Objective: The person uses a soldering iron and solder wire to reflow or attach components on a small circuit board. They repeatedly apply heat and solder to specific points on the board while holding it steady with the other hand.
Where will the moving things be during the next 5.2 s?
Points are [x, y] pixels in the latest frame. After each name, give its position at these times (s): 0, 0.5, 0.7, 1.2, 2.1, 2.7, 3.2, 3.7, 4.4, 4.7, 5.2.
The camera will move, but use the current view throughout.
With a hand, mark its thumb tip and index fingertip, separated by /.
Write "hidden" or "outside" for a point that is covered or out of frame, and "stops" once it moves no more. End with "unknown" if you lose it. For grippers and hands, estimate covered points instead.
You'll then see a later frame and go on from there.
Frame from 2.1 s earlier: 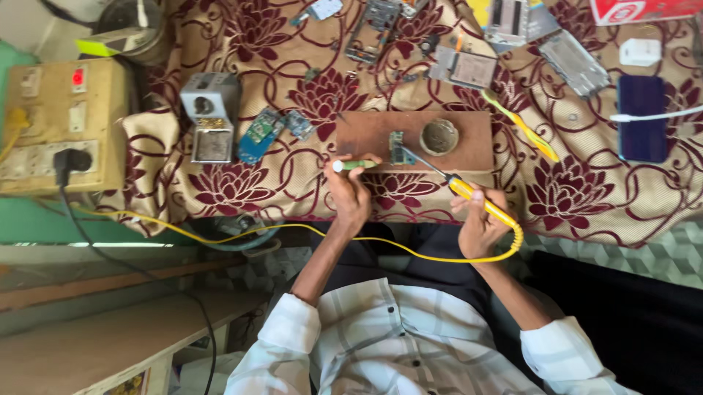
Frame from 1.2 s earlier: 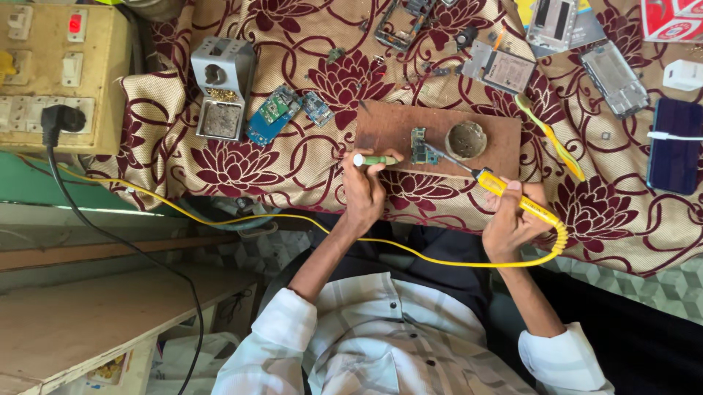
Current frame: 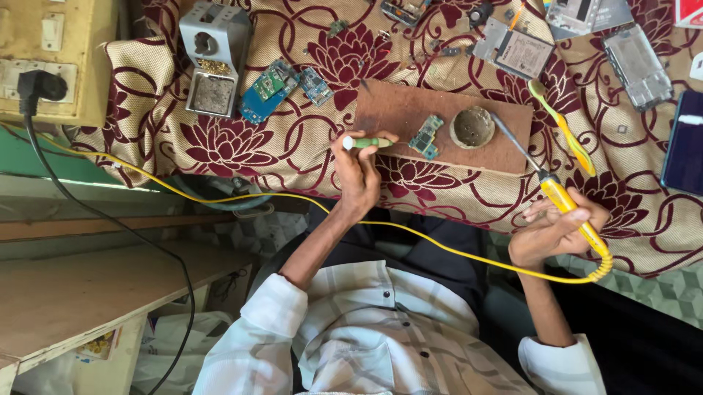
yellow soldering iron: [555, 192] [529, 185] [538, 186] [525, 187] [513, 192] [496, 193] [492, 193] [495, 194] [488, 191] stops
green screwdriver with white cap: [367, 143] [398, 142] [381, 134] [400, 128] [370, 100] [401, 126] [385, 111] [388, 123] [362, 112] [369, 116] [373, 120]
small green circuit board: [427, 136] [429, 136] [419, 124] [423, 121] [417, 119] [426, 122] [421, 131] [425, 132] [415, 130] stops
left hand: [367, 140]/[364, 134] [387, 145]/[394, 136] [371, 139]/[378, 122] [384, 134]/[396, 120] [364, 107]/[366, 91] [389, 129]/[398, 119] [376, 117]/[383, 103] [385, 126]/[388, 119] [354, 115]/[353, 101] [359, 120]/[370, 107] [363, 124]/[372, 111]
right hand: [588, 213]/[573, 198] [559, 193]/[545, 191] [559, 210]/[557, 191] [531, 205]/[539, 188] [517, 221]/[528, 193] [506, 220]/[509, 195] [502, 216]/[504, 190] [504, 223]/[508, 193] [499, 215]/[500, 186] [497, 211]/[496, 183] [503, 207]/[500, 179]

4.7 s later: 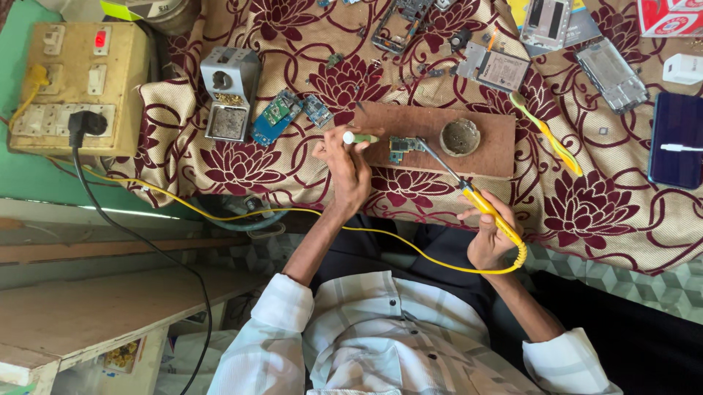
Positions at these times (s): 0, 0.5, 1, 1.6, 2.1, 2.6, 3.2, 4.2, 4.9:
yellow soldering iron: [475, 197] [477, 196] [481, 194] [487, 197] [488, 193] [489, 191] [489, 190] [464, 142] [492, 171]
green screwdriver with white cap: [364, 138] [367, 141] [370, 141] [371, 142] [373, 143] [374, 141] stops
right hand: [485, 218]/[484, 192] [491, 213]/[488, 189] [498, 210]/[493, 189] [504, 213]/[498, 190] [505, 207]/[498, 186] [509, 204]/[499, 183] [507, 195]/[500, 185] [471, 126]/[481, 149] [525, 167]/[510, 172]

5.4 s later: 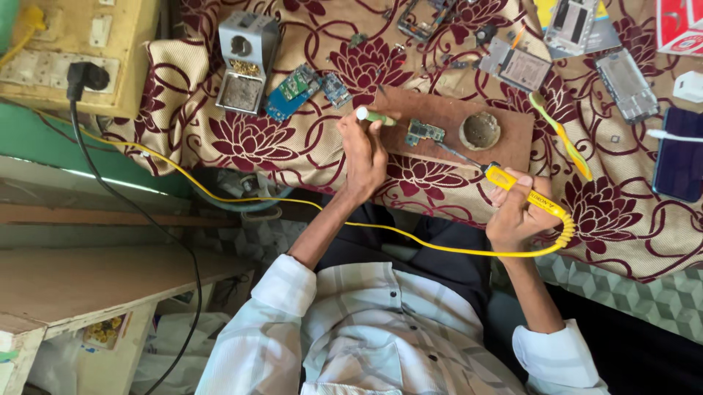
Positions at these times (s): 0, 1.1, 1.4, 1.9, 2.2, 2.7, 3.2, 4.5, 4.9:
yellow soldering iron: [501, 178] [563, 172] [559, 167] [543, 166] [537, 169] [507, 176] [484, 180] [477, 156] [469, 139]
green screwdriver with white cap: [377, 117] [397, 136] [397, 135] [392, 132] [393, 131] [393, 130] [388, 130] stops
left hand: [374, 118]/[378, 113] [392, 137]/[397, 127] [392, 143]/[393, 129] [384, 135]/[387, 125] [386, 135]/[394, 127] [384, 141]/[391, 123] [375, 141]/[385, 122] [375, 143]/[391, 129] [377, 140]/[393, 128]
right hand: [523, 176]/[509, 177] [606, 172]/[575, 176] [595, 169]/[570, 172] [574, 166]/[553, 168] [576, 185]/[551, 169] [524, 200]/[517, 176] [501, 197]/[494, 175] [493, 161]/[487, 147] [476, 133]/[474, 131]

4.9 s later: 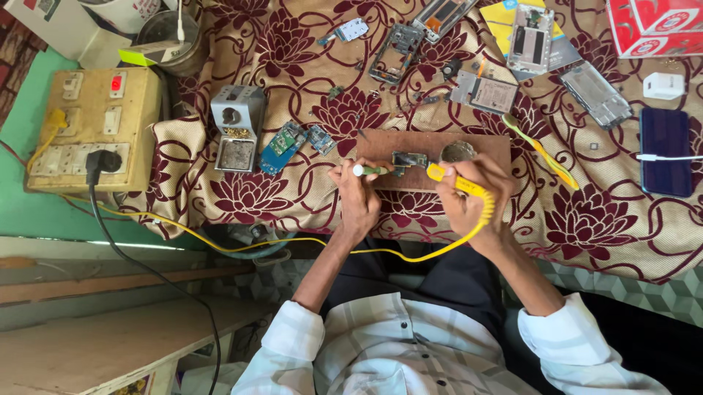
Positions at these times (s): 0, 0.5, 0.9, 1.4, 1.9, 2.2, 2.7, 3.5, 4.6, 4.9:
yellow soldering iron: [440, 174] [424, 168] [413, 166] [418, 162] [431, 157] [431, 161] [538, 184] [535, 177] [474, 186] [471, 183]
right hand: [446, 168]/[444, 167] [430, 157]/[440, 176] [411, 158]/[423, 170] [405, 148]/[419, 160] [409, 150]/[421, 154] [438, 157]/[432, 165] [579, 173]/[550, 174] [568, 178]/[541, 174] [499, 195]/[479, 179] [494, 194]/[474, 179]

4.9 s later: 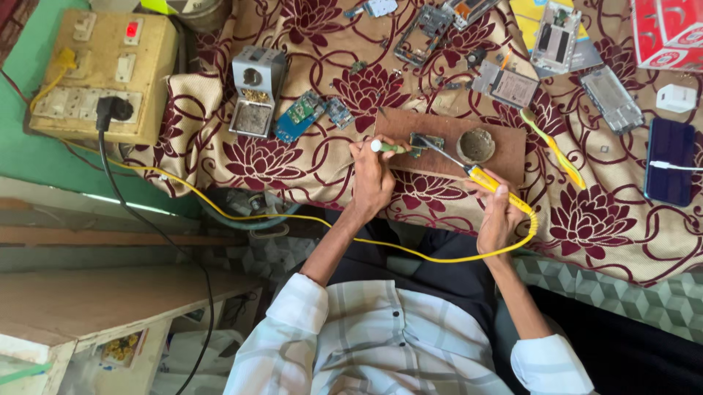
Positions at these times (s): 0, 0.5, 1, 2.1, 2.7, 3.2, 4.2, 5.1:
yellow soldering iron: [481, 178] [481, 179] [477, 173] [482, 180] [471, 166] [450, 143] [462, 93] [566, 170]
right hand: [504, 190]/[484, 174] [501, 186]/[482, 174] [492, 177]/[481, 168] [504, 186]/[485, 176] [490, 167]/[476, 161] [463, 133]/[461, 144] [443, 96]/[464, 106] [599, 167]/[572, 168]

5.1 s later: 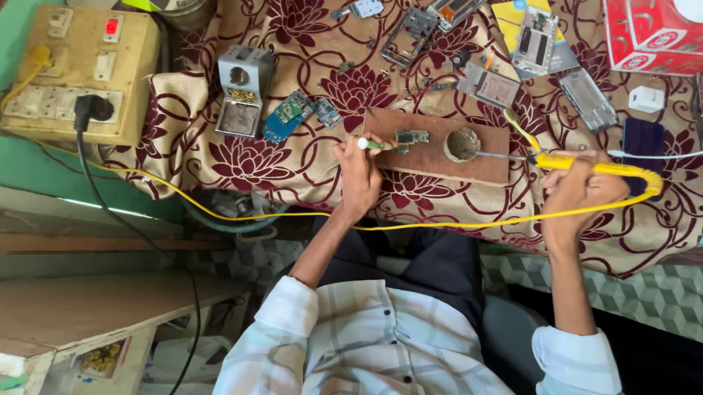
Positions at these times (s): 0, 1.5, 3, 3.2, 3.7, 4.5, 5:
yellow soldering iron: [551, 162] [480, 191] [476, 186] [474, 187] [468, 188] [470, 189] [469, 163]
green screwdriver with white cap: [375, 145] [396, 124] [358, 139] stops
left hand: [368, 162]/[377, 142] [384, 144]/[397, 126] [355, 159]/[364, 139] [356, 153]/[361, 135] [356, 162]/[361, 137] stops
right hand: [583, 159]/[557, 161] [496, 202]/[487, 186] [502, 194]/[479, 181] [498, 195]/[476, 182] [488, 192]/[475, 184] [489, 193]/[478, 185] [489, 156]/[479, 160]

